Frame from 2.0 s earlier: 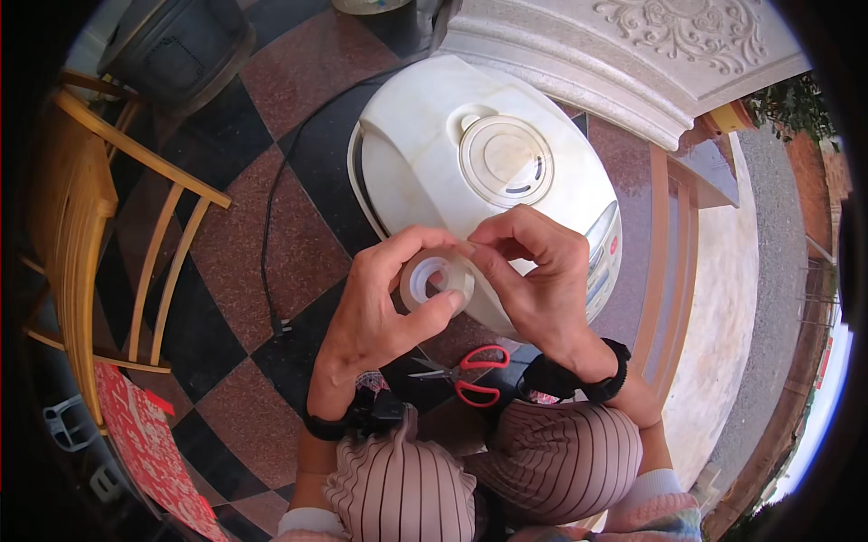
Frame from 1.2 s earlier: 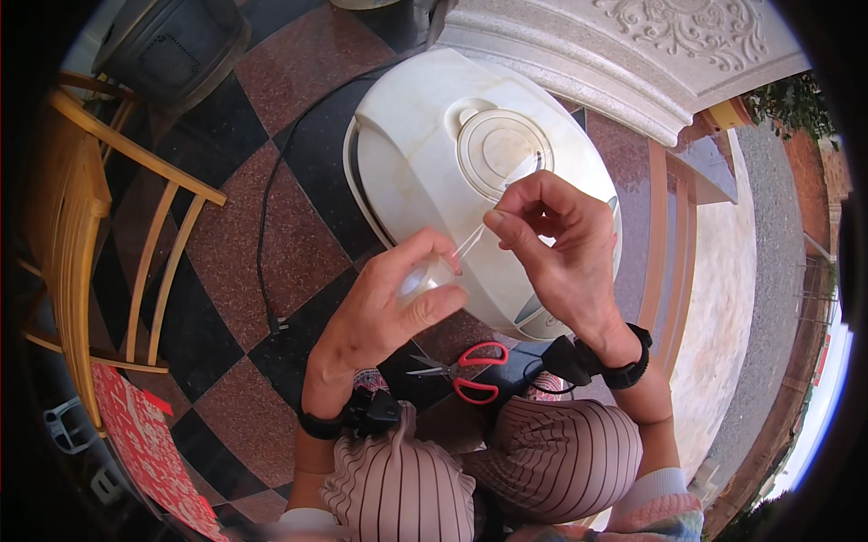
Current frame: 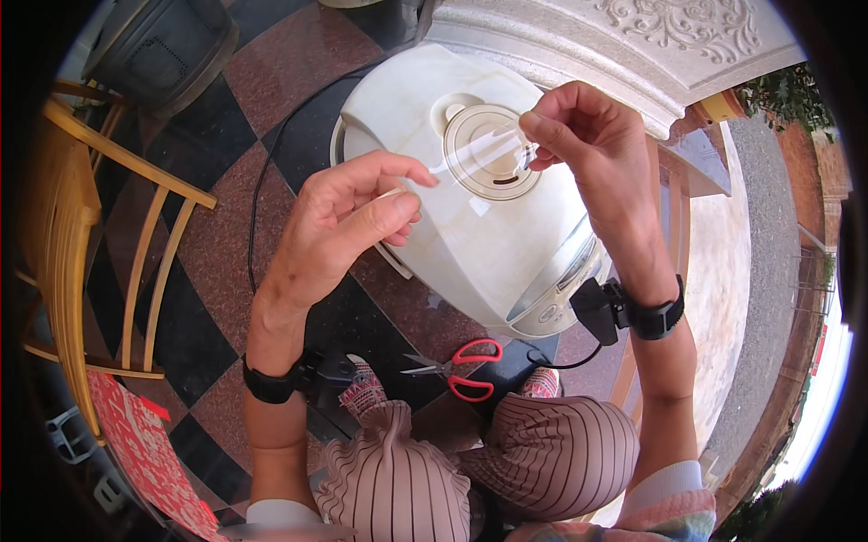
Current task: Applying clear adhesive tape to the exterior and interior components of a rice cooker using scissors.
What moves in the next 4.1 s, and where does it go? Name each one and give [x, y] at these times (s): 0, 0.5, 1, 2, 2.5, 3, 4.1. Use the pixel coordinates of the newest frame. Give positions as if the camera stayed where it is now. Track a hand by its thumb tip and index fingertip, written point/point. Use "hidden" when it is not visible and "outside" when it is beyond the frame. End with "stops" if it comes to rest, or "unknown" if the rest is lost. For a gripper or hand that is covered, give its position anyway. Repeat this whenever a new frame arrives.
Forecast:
roll of clear tape: [387, 203] [375, 200] [379, 153] [388, 80] [388, 80] hidden hidden
left hand: [412, 201]/[423, 202] [412, 209]/[431, 192] [422, 102]/[410, 99] [446, 92]/[412, 96] [435, 86]/[414, 102] [429, 83]/[409, 68] [422, 93]/[405, 73]
right hand: [525, 116]/[534, 124] [545, 145]/[550, 148] [554, 156]/[557, 158] [570, 178]/[600, 166] [561, 185]/[582, 180] [541, 189]/[561, 183] [532, 191]/[550, 184]

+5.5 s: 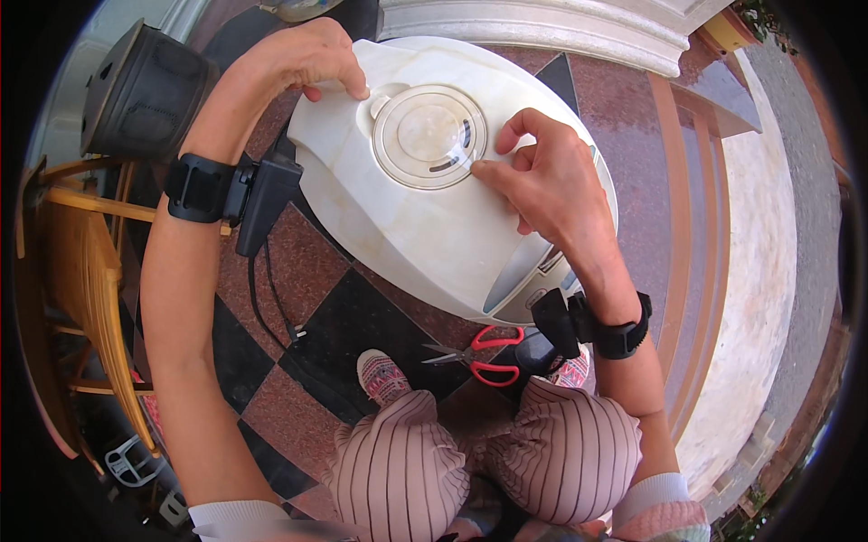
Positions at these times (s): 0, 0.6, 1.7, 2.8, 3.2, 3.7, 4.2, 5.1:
roll of clear tape: hidden hidden hidden [330, 83] [313, 82] [330, 75] [334, 79] [309, 74]
left hand: [358, 95]/[341, 79] [353, 94]/[336, 79] [350, 93]/[336, 78] [357, 94]/[342, 79] [355, 92]/[339, 84] [366, 80]/[347, 76] [379, 68]/[341, 82] [336, 73]/[322, 81]
right hand: [490, 168]/[508, 158] [499, 191]/[494, 156] [504, 275]/[507, 194] [383, 171]/[381, 97] [377, 162]/[384, 105] [379, 164]/[382, 105] [378, 165]/[380, 98] [379, 164]/[377, 96]

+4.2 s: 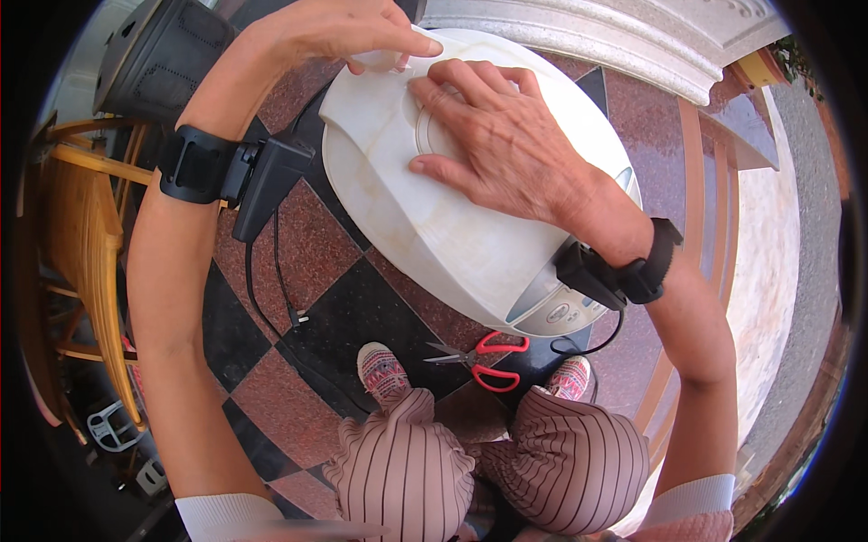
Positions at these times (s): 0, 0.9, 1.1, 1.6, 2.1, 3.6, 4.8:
roll of clear tape: [378, 60] [351, 51] hidden hidden hidden hidden hidden
left hand: [429, 56]/[384, 64] [380, 54]/[363, 60] [386, 61]/[361, 57] [392, 66]/[371, 39] [382, 67]/[366, 40] [375, 65]/[360, 46] [352, 327]/[361, 321]
right hand: [417, 158]/[426, 87] [417, 157]/[422, 85] [418, 154]/[424, 84] [419, 137]/[417, 73] [414, 142]/[422, 92] [508, 361]/[493, 344] [485, 406]/[476, 363]

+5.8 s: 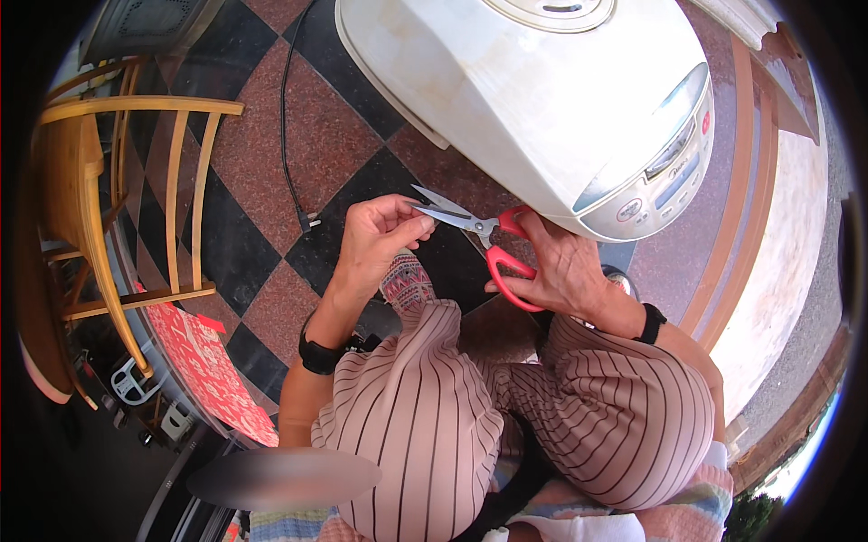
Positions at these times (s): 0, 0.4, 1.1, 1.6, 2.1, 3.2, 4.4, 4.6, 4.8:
red-handled scissors: [491, 234] [493, 277] [498, 260] [493, 245] [485, 239] [486, 243] [507, 241] stops
small scrap of clear tape: [429, 211] [412, 223] [426, 219] [430, 231] [420, 213] [418, 200] [473, 229] [468, 231] [461, 240]
left hand: [426, 222]/[426, 218] [403, 211]/[407, 205] [424, 222]/[426, 221] [420, 228]/[422, 230] [415, 212]/[414, 205] [405, 203]/[402, 202] [462, 223]/[467, 224] [455, 226]/[459, 222] [446, 236]/[454, 234]
right hand: [494, 286]/[520, 221] [503, 309]/[497, 297] [518, 260]/[502, 299] [483, 266]/[495, 253] [488, 276]/[510, 229] [501, 270]/[514, 225] [479, 232]/[473, 224] [477, 245]/[470, 227] [473, 256]/[476, 249]

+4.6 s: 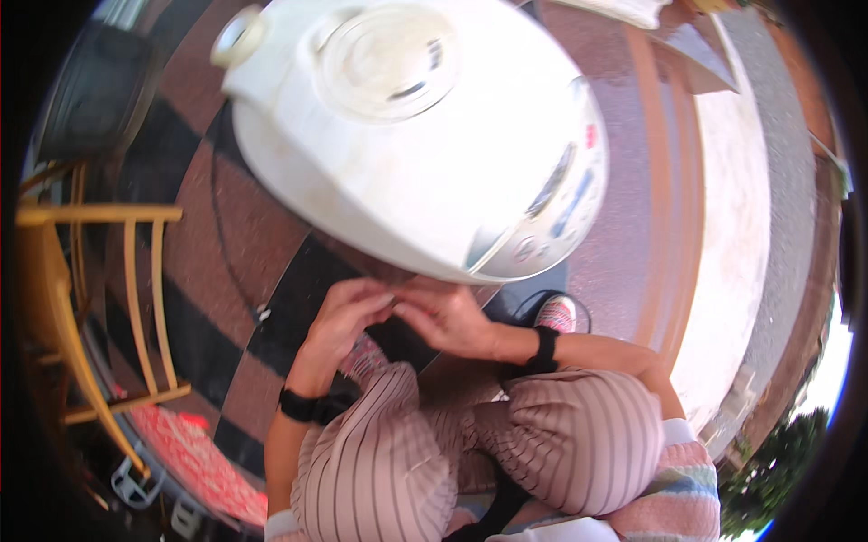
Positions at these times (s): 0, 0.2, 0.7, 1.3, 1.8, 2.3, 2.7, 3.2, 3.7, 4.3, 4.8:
red-handled scissors: [435, 298] [435, 298] [435, 298] [435, 298] [435, 298] [435, 298] [435, 298] [435, 298] [426, 303] [418, 308] [504, 354]
left hand: [383, 296]/[387, 291] [378, 306]/[385, 303] [423, 305]/[431, 295] [503, 413]/[543, 345] [601, 345]/[609, 327] [584, 343]/[581, 332] [585, 347]/[582, 333] [576, 347]/[578, 326] [590, 343]/[588, 324] [161, 75]/[150, 50] [247, 34]/[252, 29]
right hand: [403, 311]/[393, 296] [404, 321]/[404, 313] [482, 327]/[468, 320] [651, 203]/[631, 229] [653, 199]/[642, 212] [621, 209]/[618, 202] [601, 233]/[589, 249] [760, 224]/[785, 221] [552, 308]/[545, 292] [445, 312]/[435, 290] [548, 370]/[511, 344]

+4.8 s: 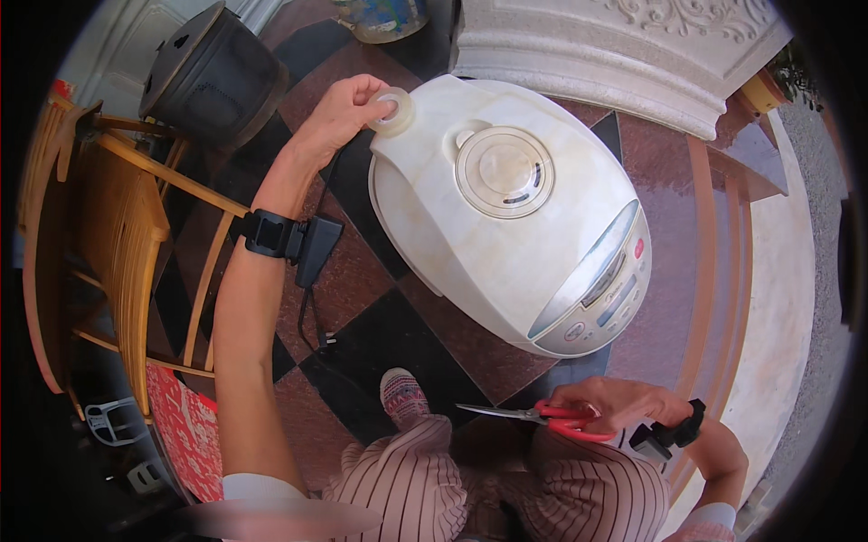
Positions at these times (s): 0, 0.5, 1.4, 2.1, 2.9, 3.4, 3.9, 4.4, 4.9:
roll of clear tape: [391, 111] [394, 90] [405, 90] [411, 87] [262, 185] [318, 287] [369, 310] [386, 297] [367, 308]
red-handled scissors: [542, 416] [590, 144] [524, 100] [529, 92] [488, 396] [501, 365] stops
left hand: [394, 104]/[396, 99] [396, 84]/[419, 76] [426, 114]/[427, 96] [426, 104]/[428, 101] [289, 192]/[283, 187] [349, 292]/[343, 285] [392, 315]/[386, 305] [406, 303]/[402, 292] [389, 315]/[386, 306]
right hand: [574, 440]/[549, 414] [580, 196]/[610, 130] [530, 129]/[530, 80] [535, 122]/[535, 75] [495, 422]/[524, 375] [525, 420]/[514, 397] [445, 130]/[465, 80] [456, 140]/[443, 84] [476, 182]/[471, 114]

